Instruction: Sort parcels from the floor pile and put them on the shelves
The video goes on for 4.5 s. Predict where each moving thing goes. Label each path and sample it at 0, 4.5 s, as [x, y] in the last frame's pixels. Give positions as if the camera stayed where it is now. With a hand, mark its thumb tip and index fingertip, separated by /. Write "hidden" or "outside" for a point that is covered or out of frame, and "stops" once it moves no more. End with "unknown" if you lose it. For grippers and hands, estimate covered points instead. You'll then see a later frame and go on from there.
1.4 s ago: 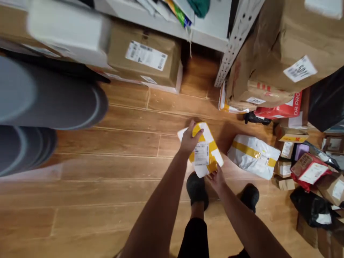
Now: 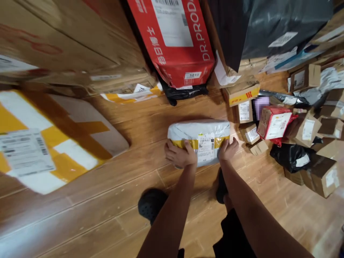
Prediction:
pale grey mailer with yellow stripe: [199, 142] [201, 130]
small red box with white label: [275, 123] [316, 127]
left hand: [182, 141]/[166, 142] [271, 128]/[264, 121]

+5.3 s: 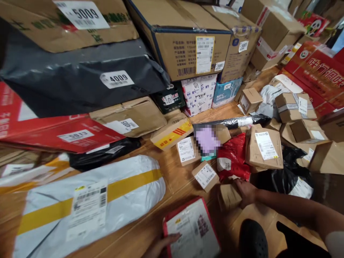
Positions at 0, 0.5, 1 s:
small red box with white label: [191, 229] [205, 236] [205, 236]
small brown box with yellow-edged label: [228, 196] [237, 193] [236, 194]
tiny brown box with white label: [206, 176] [209, 175] [204, 221]
left hand: [176, 235]/[190, 230] [200, 178]/[211, 164] [191, 248]/[199, 207]
right hand: [239, 209]/[230, 184] [249, 192]/[237, 206] [244, 189]/[240, 199]

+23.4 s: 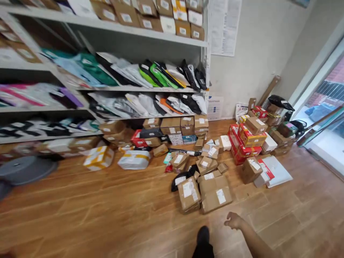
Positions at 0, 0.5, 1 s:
right hand: [226, 225]/[227, 219] [236, 175]/[234, 171] [227, 171]/[220, 165]

